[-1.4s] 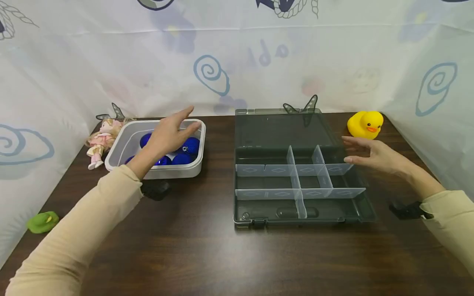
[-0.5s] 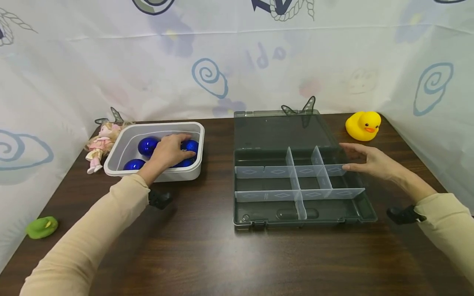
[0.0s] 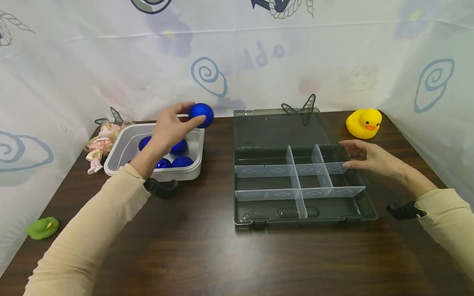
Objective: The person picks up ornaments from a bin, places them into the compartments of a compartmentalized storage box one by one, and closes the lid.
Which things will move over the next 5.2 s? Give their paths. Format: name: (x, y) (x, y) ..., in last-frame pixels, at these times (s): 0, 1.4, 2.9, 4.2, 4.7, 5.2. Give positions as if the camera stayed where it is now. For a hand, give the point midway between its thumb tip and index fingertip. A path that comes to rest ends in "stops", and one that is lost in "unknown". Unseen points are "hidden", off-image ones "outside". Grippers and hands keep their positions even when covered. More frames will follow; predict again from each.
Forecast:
blue glitter ball ornament: (201, 115) (338, 145) (330, 156) stops
blue matte ball ornament: (179, 147) (179, 147) (179, 147) (178, 146) (195, 124) (288, 131)
left hand: (196, 113) (330, 142) (264, 140) (173, 142) (190, 123) (278, 128)

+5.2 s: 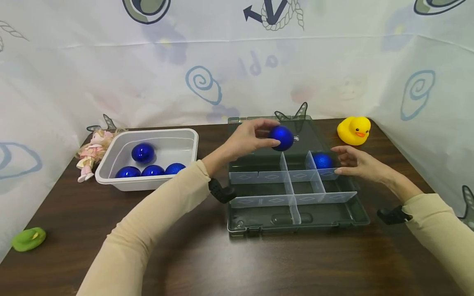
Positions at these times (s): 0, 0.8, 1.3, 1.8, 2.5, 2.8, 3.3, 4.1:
blue matte ball ornament: (281, 138) (298, 164) stops
blue glitter ball ornament: (175, 169) (175, 169) (175, 169) (175, 169) (179, 168) (179, 166) (189, 139) (259, 154)
left hand: (271, 135) (289, 157) (263, 153) (175, 156) (177, 167) (177, 164) (182, 132) (254, 150)

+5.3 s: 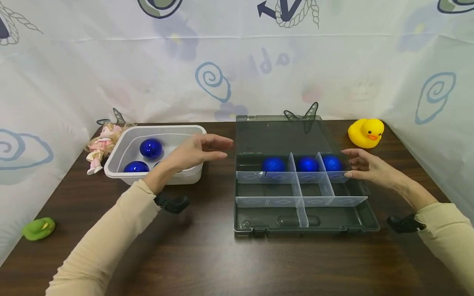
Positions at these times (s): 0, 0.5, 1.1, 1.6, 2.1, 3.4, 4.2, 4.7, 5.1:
shiny blue ball ornament: (158, 164) (158, 164) (166, 168) (168, 164) (193, 138) (340, 170) (347, 181) (343, 188) (343, 188)
left hand: (223, 151) (160, 156) (164, 165) (164, 160) (188, 132) (334, 164) (342, 179) (337, 175) (286, 160)

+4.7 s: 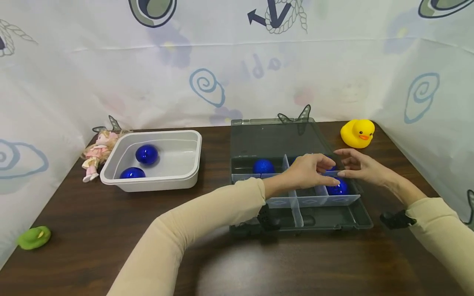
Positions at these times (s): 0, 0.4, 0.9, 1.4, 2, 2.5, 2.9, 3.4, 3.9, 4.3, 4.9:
shiny blue ball ornament: (147, 155) (147, 155) (147, 155) (147, 155) (149, 155) (150, 154) (156, 146) (217, 138) (295, 155) (309, 175) (308, 184)
left hand: (330, 175) (280, 161) (169, 144) (143, 144) (146, 148) (147, 150) (150, 141) (207, 135) (282, 148) (300, 169) (300, 179)

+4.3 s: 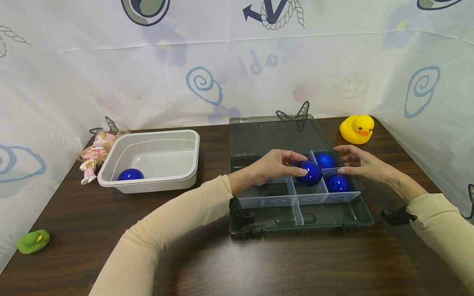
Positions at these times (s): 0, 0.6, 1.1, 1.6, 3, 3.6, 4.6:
shiny blue ball ornament: (309, 173) (308, 182) (307, 187) stops
shiny blue ball ornament: (130, 175) (130, 175) (130, 175) (130, 175) (137, 175) (142, 170) (224, 161)
left hand: (299, 167) (300, 178) (277, 171) (168, 158) (137, 169) (139, 164) (218, 156)

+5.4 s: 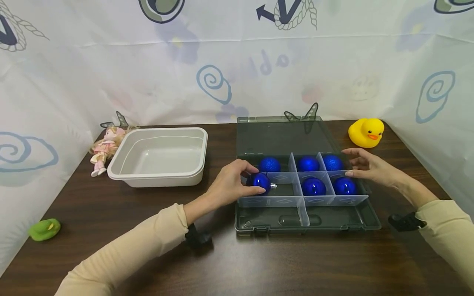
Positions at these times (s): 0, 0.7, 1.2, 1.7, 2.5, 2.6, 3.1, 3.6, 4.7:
translucent gray storage box lid: (285, 136) (285, 136) (285, 136) (285, 136) (285, 137) (285, 137) (287, 123) (290, 112) (299, 146)
left hand: (254, 182) (253, 181) (237, 129) (236, 122) (233, 133) (233, 133) (232, 122) (230, 112) (226, 146)
right hand: (339, 162) (339, 162) (341, 148) (328, 130) (324, 135) (324, 134) (331, 122) (335, 115) unknown

